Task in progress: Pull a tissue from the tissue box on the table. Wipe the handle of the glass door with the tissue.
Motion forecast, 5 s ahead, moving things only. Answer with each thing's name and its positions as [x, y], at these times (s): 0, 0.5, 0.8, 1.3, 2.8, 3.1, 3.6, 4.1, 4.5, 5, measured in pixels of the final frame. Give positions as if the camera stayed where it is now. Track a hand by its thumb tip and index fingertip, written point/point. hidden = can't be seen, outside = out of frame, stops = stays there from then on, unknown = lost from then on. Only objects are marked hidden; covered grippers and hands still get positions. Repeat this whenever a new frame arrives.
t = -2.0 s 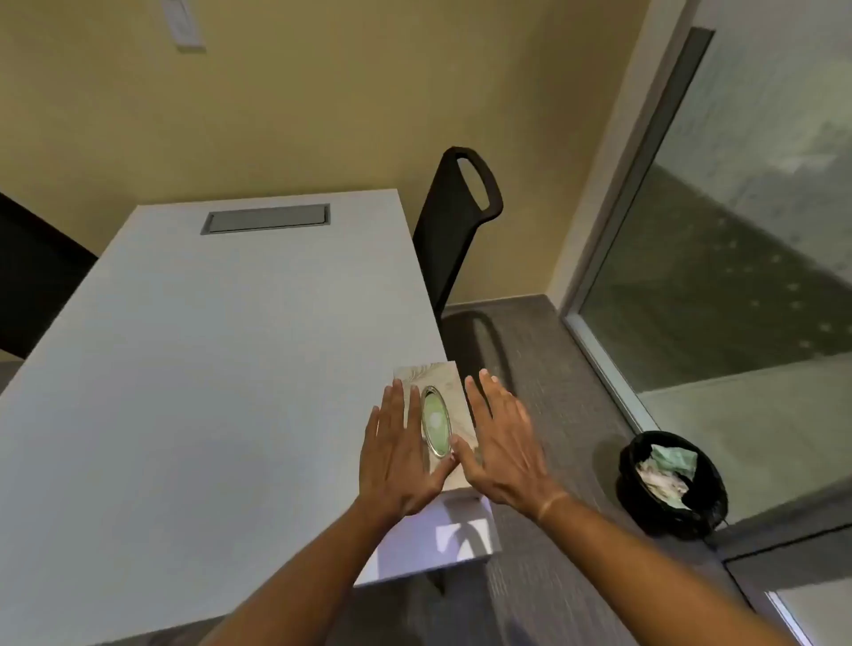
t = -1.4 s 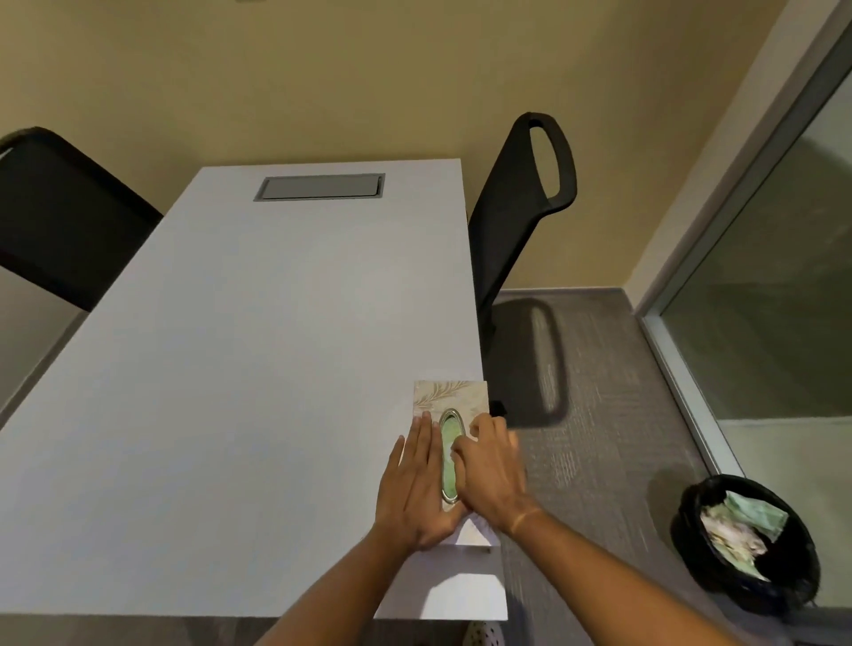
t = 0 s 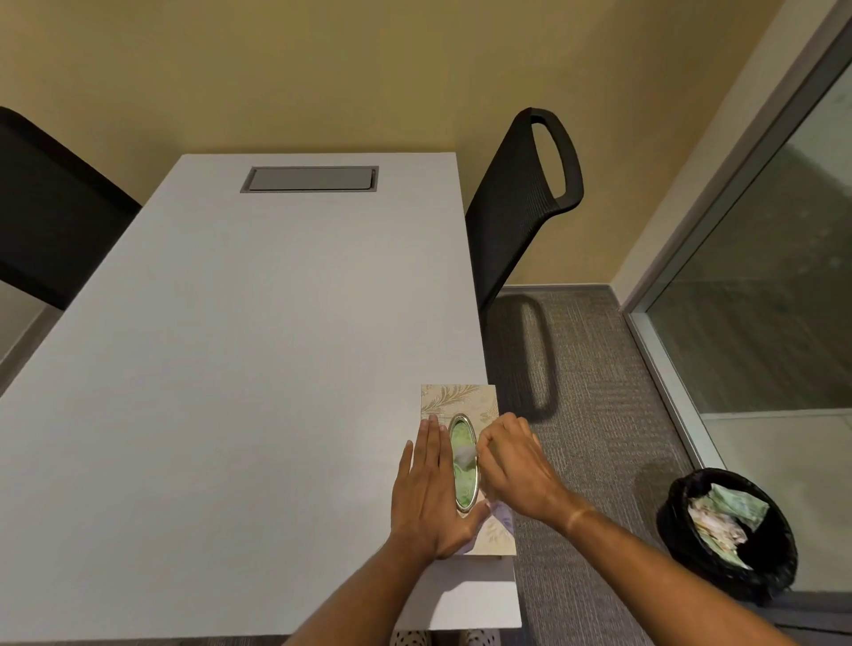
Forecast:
white tissue: [466, 454] [475, 436] [496, 426] [511, 460] [527, 472] [579, 480] outside outside outside hidden
left hand: [493, 492]/[449, 432] [496, 498]/[448, 427] [494, 494]/[446, 438] [495, 496]/[447, 432] [494, 495]/[451, 436] [523, 493]/[485, 413] outside/[842, 528] outside outside outside
right hand: [481, 447]/[479, 457] [497, 412]/[488, 427] [517, 387]/[495, 391] [501, 421]/[494, 410] [556, 446]/[543, 437] [626, 449]/[600, 440] outside outside outside unknown

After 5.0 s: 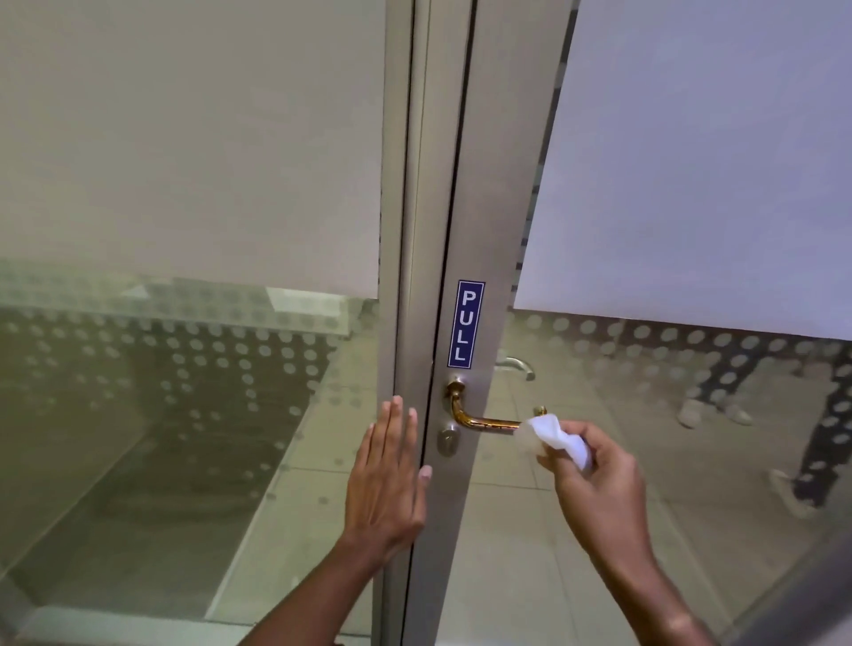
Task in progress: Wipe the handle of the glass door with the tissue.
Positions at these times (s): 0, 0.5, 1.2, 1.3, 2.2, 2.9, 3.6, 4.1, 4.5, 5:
white tissue: [559, 437] [483, 382] [437, 384] [436, 404] [458, 403] [463, 395] [468, 402] [475, 414] [484, 424] [496, 427]
left hand: [424, 470]/[408, 407] [422, 406]/[410, 356] stops
right hand: [541, 437]/[540, 437] [481, 385]/[474, 379] [419, 378]/[430, 401] [436, 400]/[443, 396] [475, 438]/[472, 410] [450, 412]/[461, 420] [475, 448]/[468, 432] [497, 439]/[479, 433] [512, 446]/[495, 436] [534, 446]/[507, 429]

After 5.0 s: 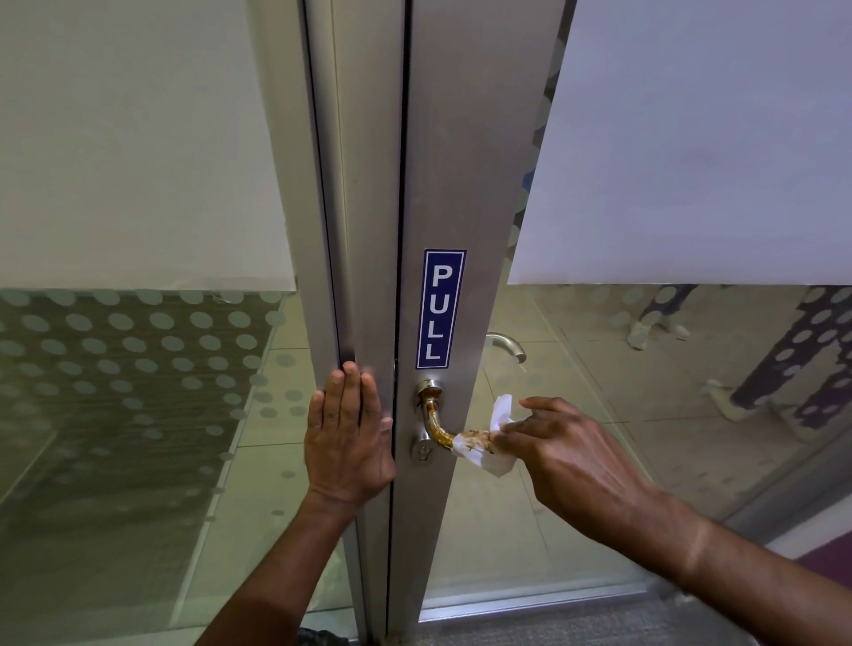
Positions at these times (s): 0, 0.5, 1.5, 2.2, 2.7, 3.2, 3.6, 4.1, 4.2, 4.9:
white tissue: [489, 442] [513, 439] [593, 430] [533, 402] [543, 415] [541, 434] [537, 446] [545, 444] [549, 440] [500, 443]
right hand: [541, 464]/[504, 446] [569, 457]/[527, 438] [583, 430]/[591, 402] [546, 407]/[526, 394] [539, 403]/[538, 389] [542, 418]/[536, 411] [536, 434]/[535, 422] [550, 414]/[546, 409] [554, 407]/[547, 405] [503, 443]/[498, 432]

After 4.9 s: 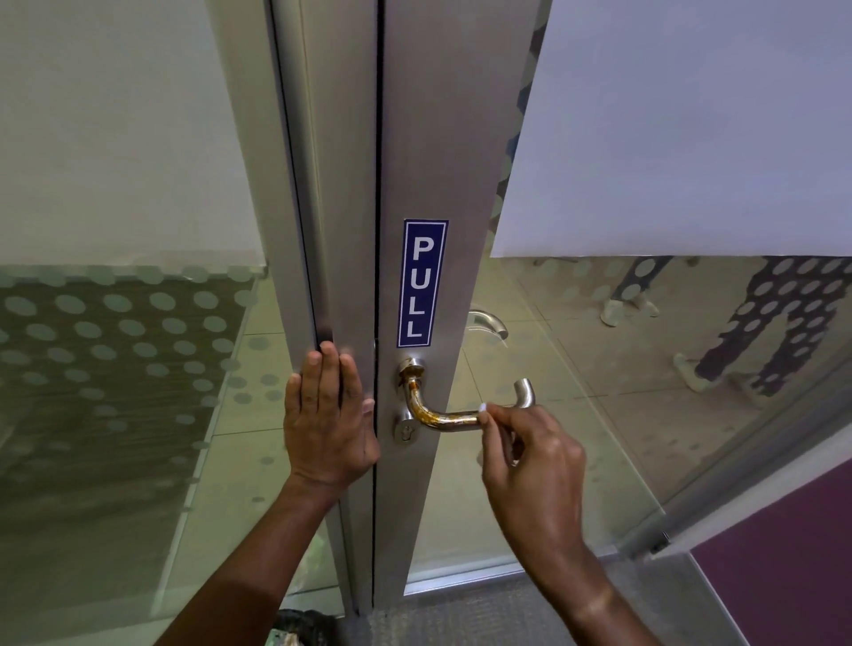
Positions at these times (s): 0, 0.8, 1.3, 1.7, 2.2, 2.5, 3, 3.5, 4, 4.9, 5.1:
white tissue: [485, 420] [451, 422] [445, 430] [425, 449] [475, 400] [459, 410] [419, 412] [398, 397] [397, 406] [394, 391] [393, 387]
right hand: [487, 419]/[482, 409] [454, 424]/[449, 415] [448, 427]/[445, 423] [439, 405]/[438, 403] [489, 410]/[452, 379] [476, 406]/[460, 431] [421, 426]/[430, 437] [413, 423]/[411, 418] [417, 433]/[413, 429] [409, 410]/[391, 382] [439, 417]/[419, 410]

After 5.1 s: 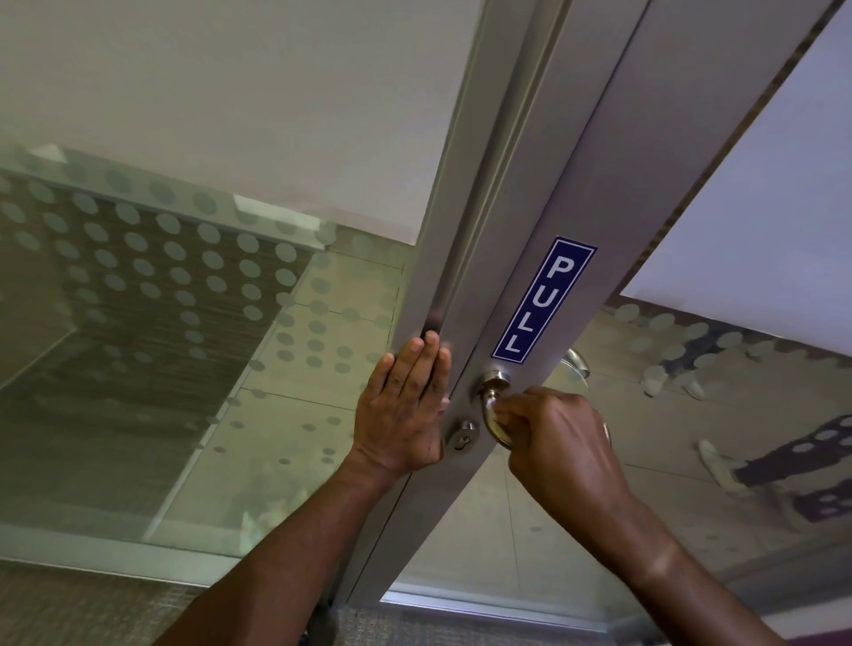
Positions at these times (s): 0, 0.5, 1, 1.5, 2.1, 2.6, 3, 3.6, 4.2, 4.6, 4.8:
white tissue: [477, 395] [475, 386] [478, 388] [483, 375] [479, 374] [475, 378] [472, 378] [548, 388] [534, 399] [532, 405] [522, 403]
right hand: [514, 438]/[496, 425] [483, 398]/[488, 382] [494, 401]/[504, 381] [495, 398]/[506, 370] [488, 411]/[496, 377] [491, 433]/[488, 376] [482, 430]/[476, 375] [529, 395]/[521, 374] [530, 416]/[530, 383] [542, 419]/[520, 386] [522, 414]/[518, 393]

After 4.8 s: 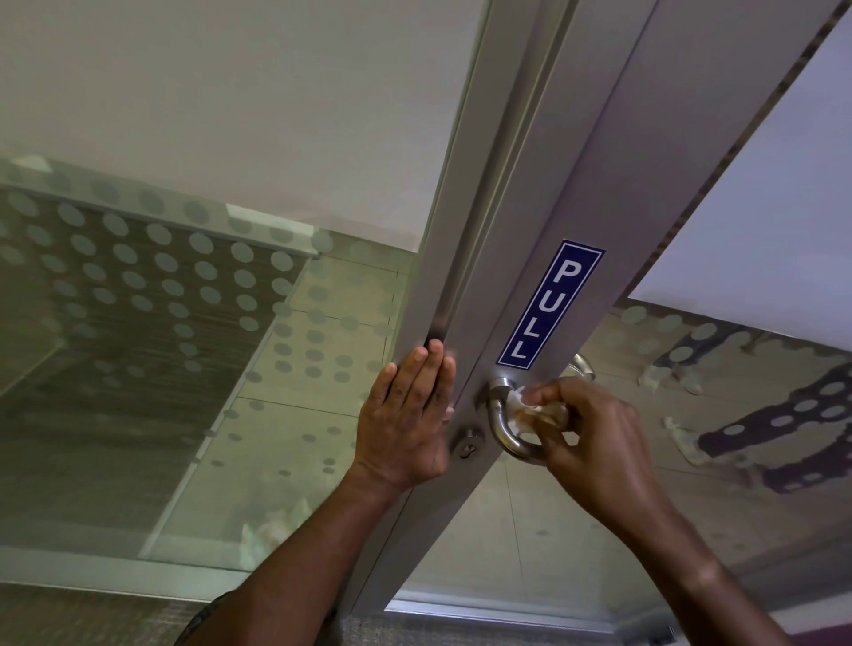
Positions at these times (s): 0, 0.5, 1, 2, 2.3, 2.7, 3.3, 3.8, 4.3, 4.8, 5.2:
white tissue: [528, 410] [517, 408] [511, 384] [509, 385] [504, 401] [538, 408] [493, 401] [576, 448] [488, 502] [465, 439] [472, 412]
right hand: [528, 422]/[524, 400] [516, 408]/[511, 404] [503, 406]/[510, 377] [488, 438]/[494, 413] [525, 458]/[504, 439] [555, 429]/[537, 415] [496, 445]/[490, 429] [583, 421]/[572, 415] [480, 504]/[491, 492] [462, 447]/[475, 430] [470, 420]/[489, 414]

